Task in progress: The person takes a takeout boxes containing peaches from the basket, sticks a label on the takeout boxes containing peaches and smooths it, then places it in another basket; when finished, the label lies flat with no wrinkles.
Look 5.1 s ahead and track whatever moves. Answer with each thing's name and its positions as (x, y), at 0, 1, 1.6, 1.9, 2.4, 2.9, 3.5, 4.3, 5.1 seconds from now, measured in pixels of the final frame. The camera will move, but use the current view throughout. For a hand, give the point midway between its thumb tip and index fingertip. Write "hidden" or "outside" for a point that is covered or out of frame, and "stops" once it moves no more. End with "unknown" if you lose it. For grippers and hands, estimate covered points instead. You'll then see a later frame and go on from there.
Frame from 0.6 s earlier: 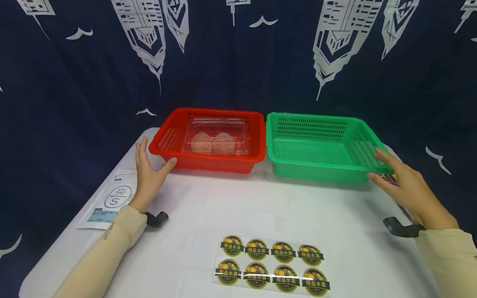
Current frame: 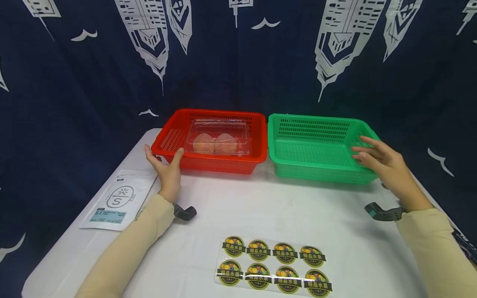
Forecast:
right hand: (364, 145) (333, 138) (307, 135) (298, 130) (285, 126) (273, 123) (258, 120) (249, 120) (243, 136)

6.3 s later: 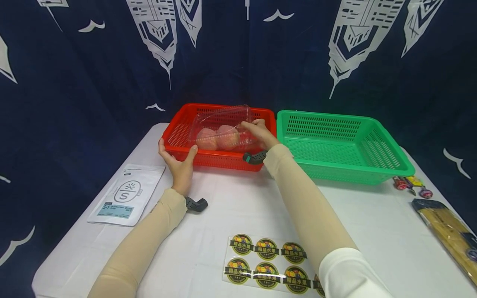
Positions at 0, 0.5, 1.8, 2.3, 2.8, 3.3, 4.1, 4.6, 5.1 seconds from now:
clear plastic box of two peaches: (221, 129) (222, 128) (253, 109) (269, 110) (280, 119) (286, 130) (291, 150) (292, 163) (290, 176)
right hand: (252, 124) (250, 113) (288, 96) (308, 101) (321, 110) (330, 119) (338, 142) (340, 155) (339, 169)

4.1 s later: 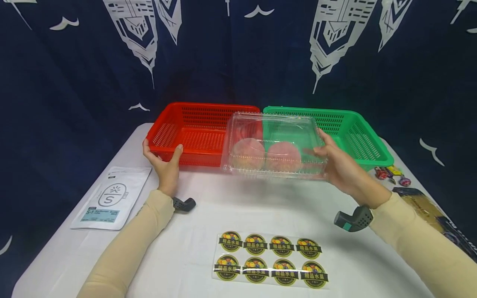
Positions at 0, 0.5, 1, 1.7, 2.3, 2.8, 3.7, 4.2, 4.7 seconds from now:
clear plastic box of two peaches: (274, 146) (275, 159) (273, 172) (271, 189) (271, 193) (274, 192) stops
left hand: (168, 141) (168, 141) (168, 141) (168, 141) (168, 141) (168, 141) (168, 134) (202, 142) (222, 192)
right hand: (320, 137) (322, 149) (321, 162) (318, 179) (316, 186) (316, 183) (319, 178) (310, 181) (286, 196)

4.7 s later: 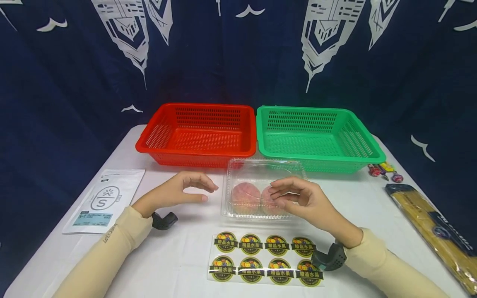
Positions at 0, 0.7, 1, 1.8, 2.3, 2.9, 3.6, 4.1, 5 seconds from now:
round black and gold fruit label: (226, 242) (226, 242) (226, 242) (228, 243) (229, 244) (229, 242) (240, 228) (252, 210) (267, 174)
left hand: (216, 193) (217, 232) (222, 235) (226, 249) (224, 247) (219, 244) (224, 191) (228, 177) (237, 176)
right hand: (279, 195) (242, 245) (236, 250) (231, 239) (239, 244) (242, 243) (252, 228) (264, 209) (278, 174)

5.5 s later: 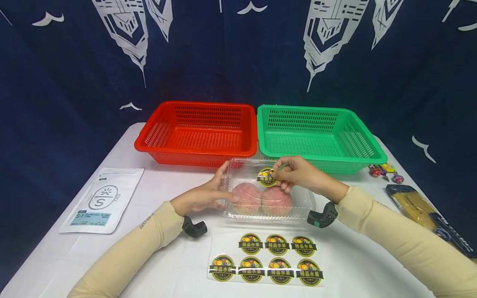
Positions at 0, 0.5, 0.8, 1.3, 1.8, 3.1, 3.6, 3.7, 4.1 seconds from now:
right hand: (277, 177) (276, 178) (276, 178) (275, 179) (272, 179) (378, 120) (402, 134) (403, 137) (390, 146)

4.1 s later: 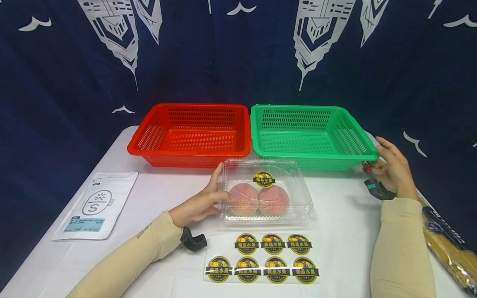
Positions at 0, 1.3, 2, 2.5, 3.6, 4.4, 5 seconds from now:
clear plastic box of two peaches: (266, 192) (274, 193) (286, 157) (292, 136) (307, 118) (308, 132) (306, 133)
round black and gold fruit label: (264, 179) (272, 179) (282, 143) (288, 120) (305, 106) (307, 122) (305, 124)
left hand: (231, 180) (235, 178) (241, 143) (252, 123) (275, 108) (285, 118) (283, 119)
right hand: (381, 142) (371, 146) stops

